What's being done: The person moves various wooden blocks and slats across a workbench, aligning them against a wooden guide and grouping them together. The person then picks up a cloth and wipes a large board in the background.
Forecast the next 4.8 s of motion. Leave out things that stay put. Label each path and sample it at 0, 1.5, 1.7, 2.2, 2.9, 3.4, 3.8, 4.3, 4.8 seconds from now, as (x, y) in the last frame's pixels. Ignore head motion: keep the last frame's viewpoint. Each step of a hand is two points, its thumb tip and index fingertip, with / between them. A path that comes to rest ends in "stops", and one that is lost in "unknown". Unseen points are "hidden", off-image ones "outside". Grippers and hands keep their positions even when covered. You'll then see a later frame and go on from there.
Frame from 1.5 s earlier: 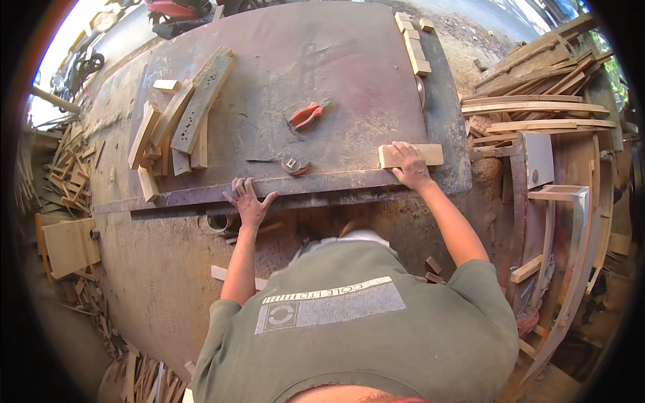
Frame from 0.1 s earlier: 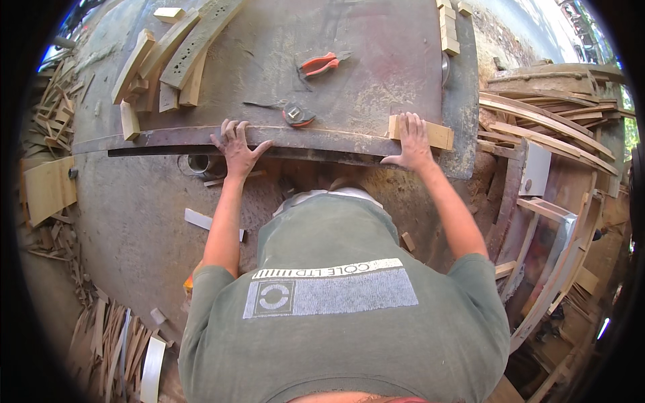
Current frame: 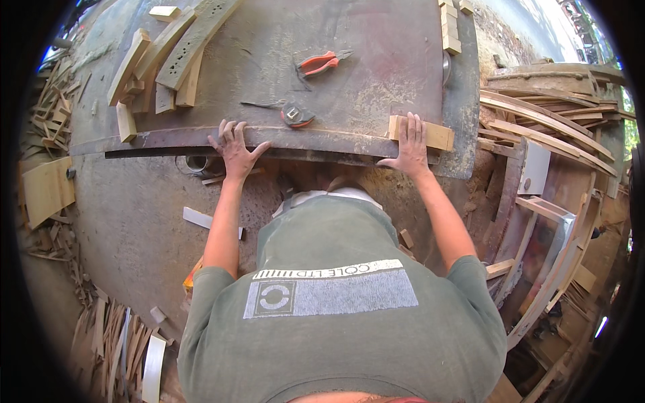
sliding saw table top with guide rail: (292, 56) (282, 31) (271, 53) (278, 52) stops
pale wooden block: (421, 133) (420, 112) (415, 145) hidden hidden hidden hidden hidden hidden
long wooden slat with holes: (195, 42) (195, 42) (195, 42) (192, 50) (209, 264) hidden hidden hidden hidden
wide wooden block: (188, 83) (188, 83) (188, 83) (188, 83) (188, 83) (188, 83) (188, 66) (228, 81) (347, 160)
left hand: (270, 144)/(245, 123) (270, 111)/(249, 103) (246, 125)/(230, 121) (183, 81)/(177, 78) (231, 274)/(237, 270) (230, 181)/(206, 174) (205, 89)/(189, 81) (235, 99)/(233, 93) (325, 157)/(330, 143)
right hand: (381, 160)/(405, 116) (406, 120)/(407, 88) (415, 163)/(427, 133) (399, 237)/(412, 230) (378, 169)/(383, 165) (383, 184)/(390, 174) (383, 205)/(388, 200) (364, 185)/(376, 170) (349, 163)/(325, 140)

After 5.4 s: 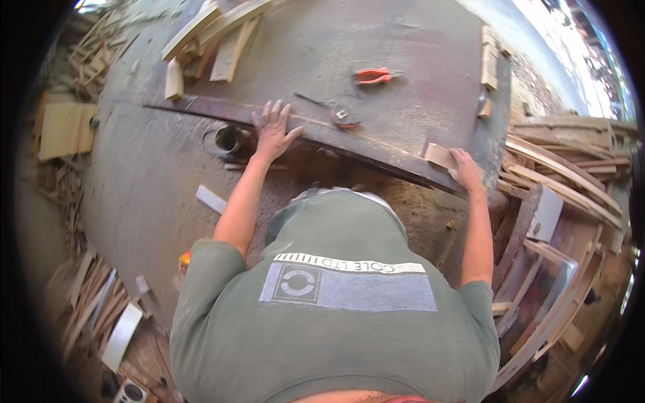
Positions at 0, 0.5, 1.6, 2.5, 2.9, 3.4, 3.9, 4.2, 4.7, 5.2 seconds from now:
sliding saw table top with guide rail: (338, 55) (336, 56) outside (333, 63) (333, 63) (333, 63) (333, 63) (346, 72) (360, 21) (370, 6)
wide wooden block: (451, 161) (452, 162) (466, 88) hidden hidden hidden hidden hidden hidden hidden
light wooden block: (234, 20) (234, 20) (234, 20) (239, 25) (318, 76) (445, 155) (450, 173) (450, 172) (463, 117) (461, 93)
left hand: (302, 130)/(287, 105) (303, 140)/(286, 107) (337, 57)/(317, 34) (232, 41)/(220, 30) (316, 85)/(311, 79) (335, 119)/(331, 119) unknown
right hand: (452, 171)/(452, 150) (403, 175)/(435, 143) (427, 96)/(449, 72) (423, 265)/(432, 261) (407, 197)/(425, 180) (436, 163)/(437, 136) (433, 177)/(442, 153) (405, 188)/(436, 155) (417, 129)/(448, 99) (419, 103)/(447, 75)

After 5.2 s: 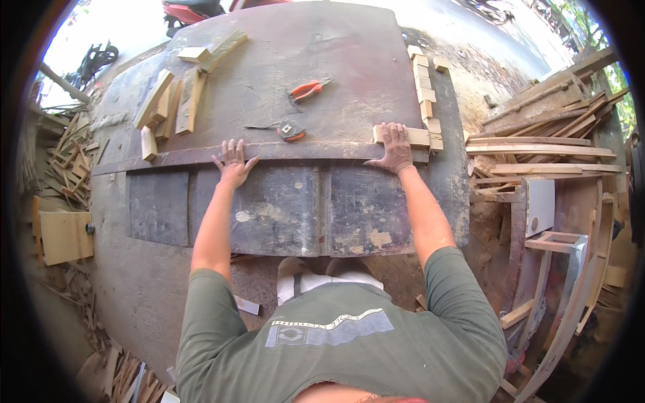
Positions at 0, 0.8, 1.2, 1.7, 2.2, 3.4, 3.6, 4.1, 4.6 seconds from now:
sliding saw table top with guide rail: (287, 79) (277, 135) (277, 135) (277, 135) (277, 135) (293, 114) (287, 106) (273, 144) (288, 170)
light wooden block: (403, 136) (417, 273) hidden hidden hidden hidden hidden hidden hidden
thick wooden block: (190, 100) (190, 100) (178, 190) (354, 190) (420, 211) (416, 208) (411, 204) (400, 249) hidden
weathered wooden block: (224, 51) (224, 51) (224, 51) (224, 51) (224, 51) (224, 51) (224, 51) (224, 51) (219, 139)
left hand: (257, 161)/(239, 143) (198, 194)/(170, 193) (189, 199)/(205, 195) (310, 235)/(304, 211) (268, 235)/(247, 208) (268, 223)/(247, 200) (268, 220)/(248, 197) (268, 257)/(252, 245) (209, 183)/(184, 171)
right hand: (365, 164)/(384, 122) (416, 279)/(423, 262) (390, 285)/(403, 275) (342, 181)/(354, 160) (406, 217)/(406, 195) (367, 225)/(391, 193) (368, 223)/(390, 192) (390, 254)/(394, 234) (427, 340)/(436, 334)

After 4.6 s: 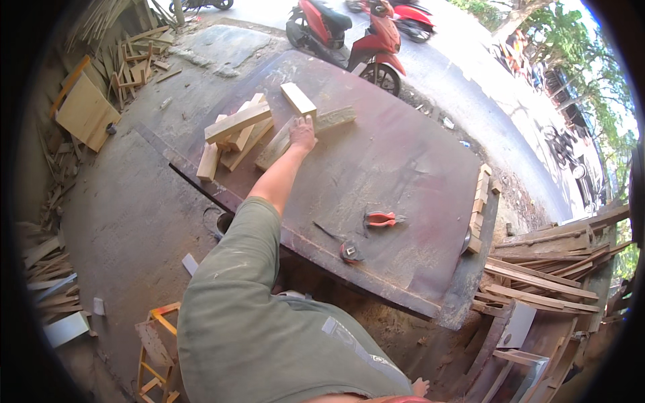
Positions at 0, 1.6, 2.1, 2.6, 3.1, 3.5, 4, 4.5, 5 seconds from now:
sliding saw table top with guide rail: (351, 181) (351, 181) (348, 192) (362, 174) (360, 154) (324, 206) (323, 224) stops
weathered wooden block: (329, 122) (431, 293) (432, 293) (429, 292) (426, 286) (395, 335) hidden hidden hidden
short pale wooden block: (298, 100) (298, 100) (298, 100) (298, 100) (298, 100) (298, 100) (264, 136) (290, 229) (386, 363)
left hand: (315, 140)/(304, 118) (303, 258)/(303, 228) (301, 261)/(300, 230) (305, 251)/(302, 223) (308, 247)/(299, 217) (275, 292)/(263, 275) (290, 172)/(279, 156) (272, 238)/(273, 235) (290, 325)/(290, 300)
right hand: (411, 378)/(420, 376) (420, 297)/(428, 281) (386, 301)/(422, 277) (383, 296)/(421, 276) (385, 291)/(418, 270) (385, 344)/(397, 330) outside (344, 377)/(362, 369) (381, 359)/(386, 342)

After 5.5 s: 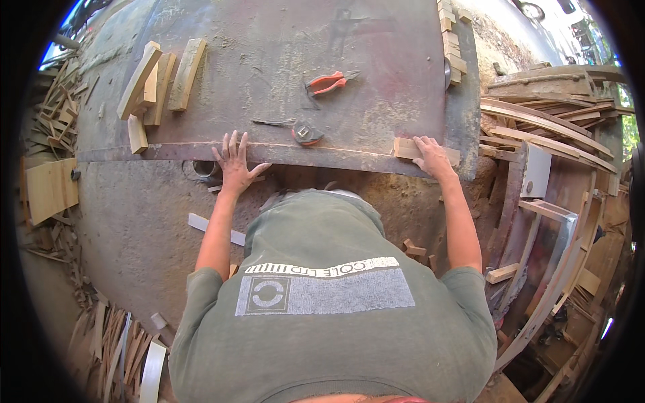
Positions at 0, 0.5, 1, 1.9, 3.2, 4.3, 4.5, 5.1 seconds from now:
sliding saw table top with guide rail: (297, 65) (296, 74) (306, 21) (286, 11) (297, 56) (300, 65) (308, 27) (319, 2)
short pale wooden block: (426, 152) (428, 147) (431, 82) (423, 87) hidden hidden hidden hidden
rough wooden block: (187, 74) (187, 74) (187, 74) (187, 74) (376, 107) (426, 148) (427, 113) (424, 81)
left hand: (266, 163)/(243, 134) (267, 165)/(241, 132) (270, 96)/(250, 70) (278, 83)/(252, 71) (340, 146)/(336, 123) (268, 166)/(251, 135) (271, 125)/(255, 96) (279, 87)/(264, 60)
right hand: (413, 163)/(415, 136) (375, 173)/(403, 136) (378, 107)/(404, 72) (394, 94)/(406, 68) (381, 106)/(385, 88) (378, 169)/(408, 132) (380, 132)/(408, 97) (383, 93)/(408, 62)

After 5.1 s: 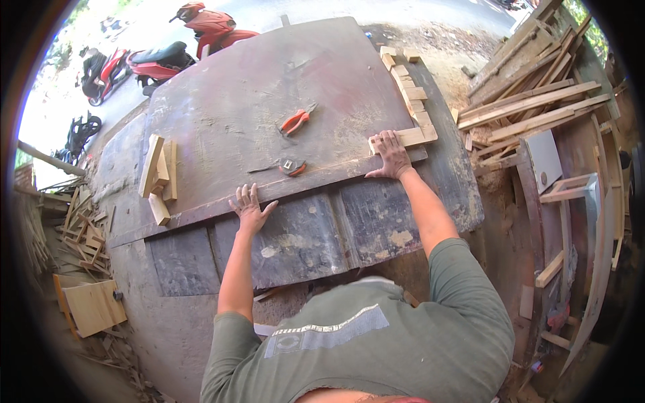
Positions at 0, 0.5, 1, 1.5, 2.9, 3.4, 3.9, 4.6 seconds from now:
sliding saw table top with guide rail: (274, 111) (253, 145) (261, 190) (261, 190) (284, 186) (283, 175) (272, 177) (277, 290)
rough wooden block: (400, 139) (411, 160) hidden hidden hidden hidden hidden hidden
tan wooden block: (170, 171) (170, 171) (170, 171) (196, 206) (431, 209) (423, 186) (406, 176) (441, 263)
long pale wooden block: (151, 166) (151, 166) (162, 222) stops
left hand: (276, 205)/(253, 185) (287, 217)/(265, 206) (169, 238)/(154, 235) (193, 257)/(177, 247) (289, 279)/(261, 263) (286, 263)/(259, 249) (283, 262)/(257, 248) (276, 318)/(262, 320)
right hand: (367, 175)/(376, 134) (399, 175)/(390, 153) (451, 276)/(456, 261) (389, 287)/(394, 268) (395, 253)/(405, 213) (388, 236)/(399, 196) (381, 229)/(389, 194) (441, 291)/(440, 275)

